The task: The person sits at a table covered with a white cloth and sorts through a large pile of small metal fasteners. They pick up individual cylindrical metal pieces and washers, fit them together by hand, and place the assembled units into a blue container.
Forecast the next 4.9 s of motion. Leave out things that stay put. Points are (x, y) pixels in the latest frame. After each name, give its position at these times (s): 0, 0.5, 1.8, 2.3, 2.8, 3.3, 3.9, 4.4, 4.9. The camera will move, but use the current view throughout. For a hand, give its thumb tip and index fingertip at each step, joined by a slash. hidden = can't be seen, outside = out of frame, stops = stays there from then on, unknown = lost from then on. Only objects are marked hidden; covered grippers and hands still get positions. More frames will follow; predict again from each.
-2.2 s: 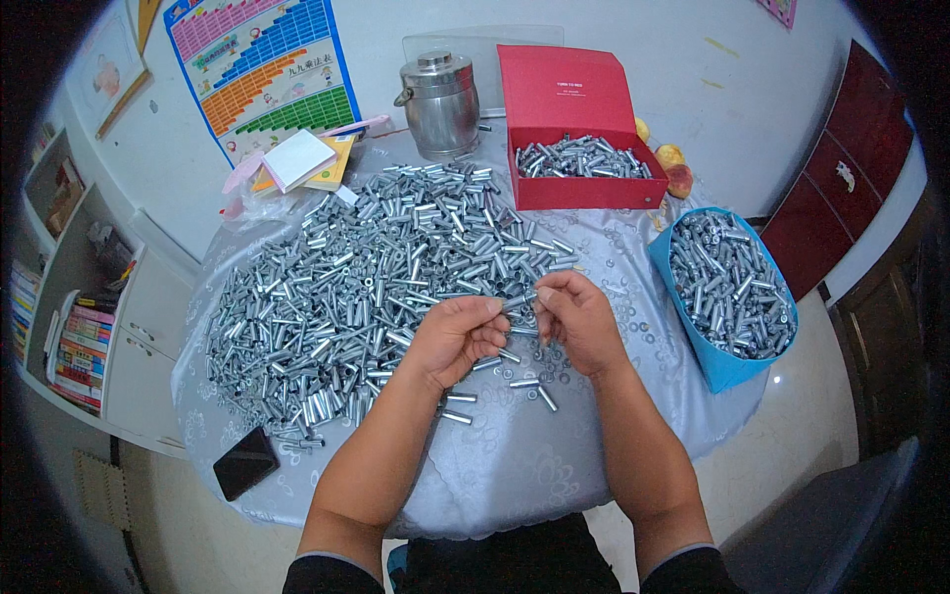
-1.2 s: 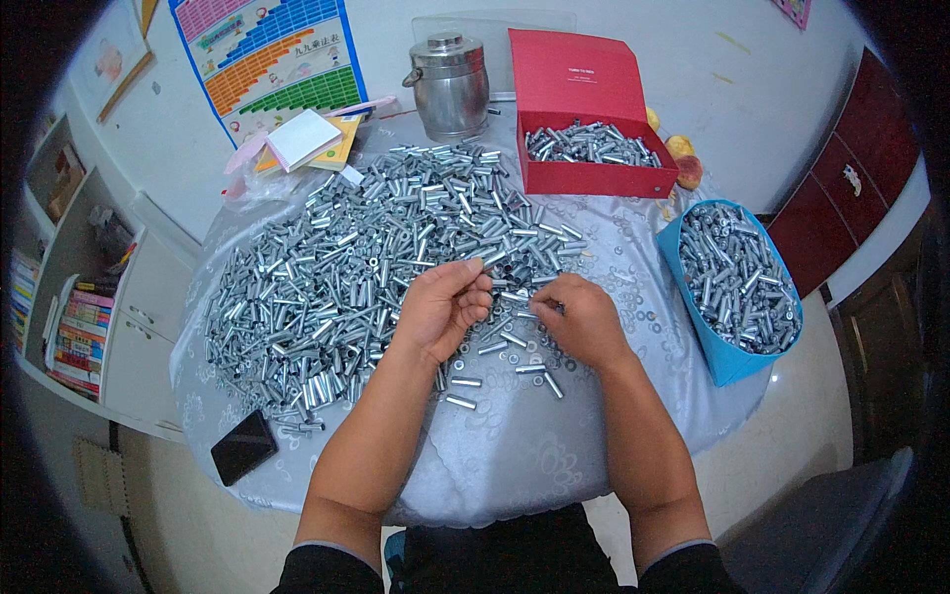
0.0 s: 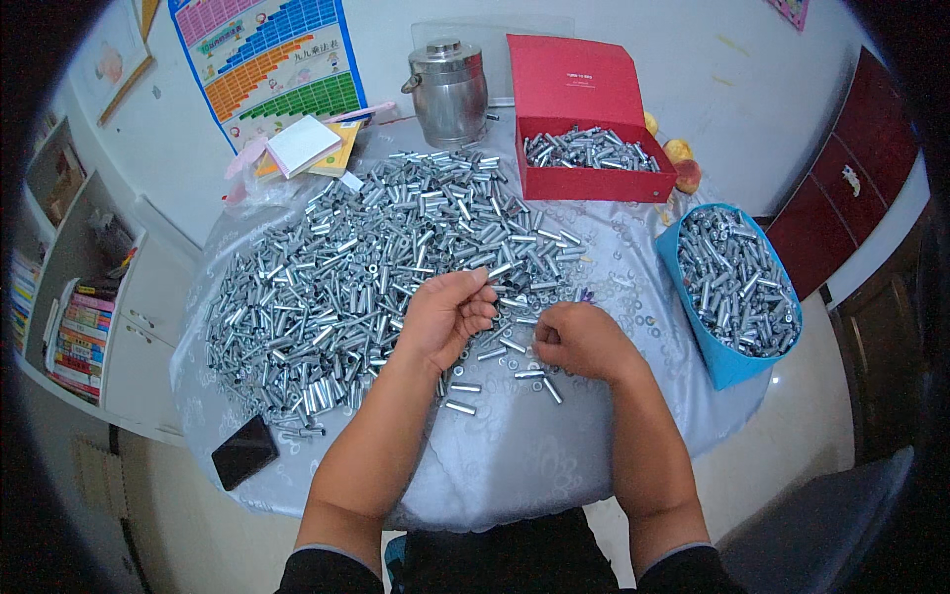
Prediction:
silver expansion bolt with sleeve: (500, 272) (521, 286) stops
left hand: (476, 271)/(484, 281) (497, 284)/(504, 297) (500, 290)/(506, 296) (502, 290)/(506, 296) (502, 290)/(506, 295) (501, 290)/(507, 294) (501, 289)/(507, 293) (502, 290)/(508, 290) (507, 298)/(511, 287)
right hand: (543, 349)/(546, 338) (557, 280)/(558, 279) (547, 282)/(542, 294) (545, 285)/(545, 311) (545, 287)/(539, 297) (541, 290)/(538, 302) (539, 290)/(538, 298) (540, 291)/(536, 298) (543, 290)/(539, 290)

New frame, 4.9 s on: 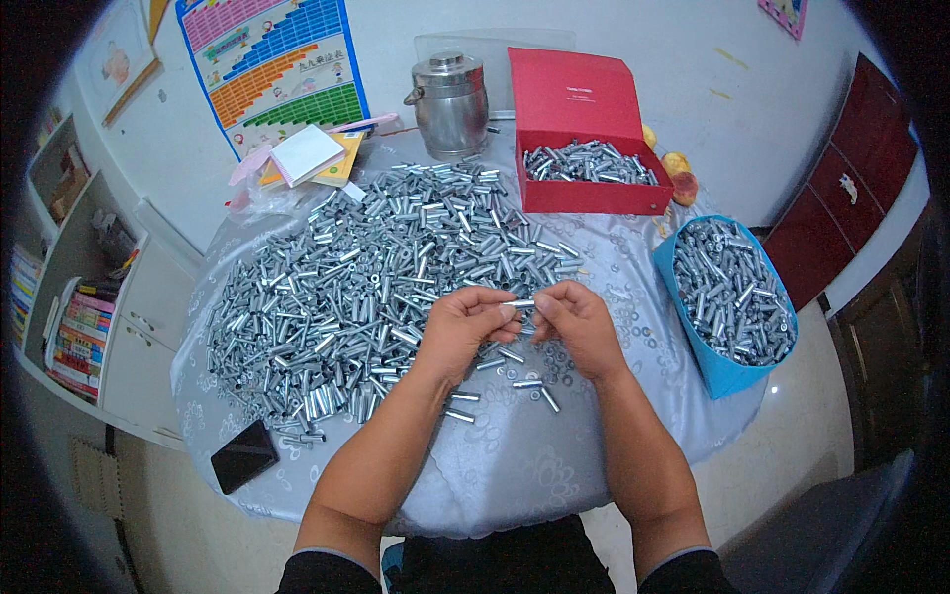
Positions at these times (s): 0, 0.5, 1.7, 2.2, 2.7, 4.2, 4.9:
silver expansion bolt with sleeve: (520, 303) (542, 321) hidden hidden hidden hidden hidden
small metal hex nut: (537, 303) (559, 320) hidden hidden hidden hidden hidden
silver metal sleeve tube: hidden hidden hidden (528, 334) (535, 330) (535, 302) (533, 306)
left hand: (507, 309)/(510, 298) (529, 328)/(537, 316) (513, 312)/(513, 302) (491, 335)/(490, 327) (505, 342)/(503, 330) (490, 295)/(493, 285) (488, 290)/(486, 281)
right hand: (541, 301)/(538, 302) (558, 325)/(558, 317) (638, 312)/(643, 305) (531, 341)/(535, 331) (533, 342)/(535, 328) (533, 319)/(532, 306) (532, 318)/(532, 309)

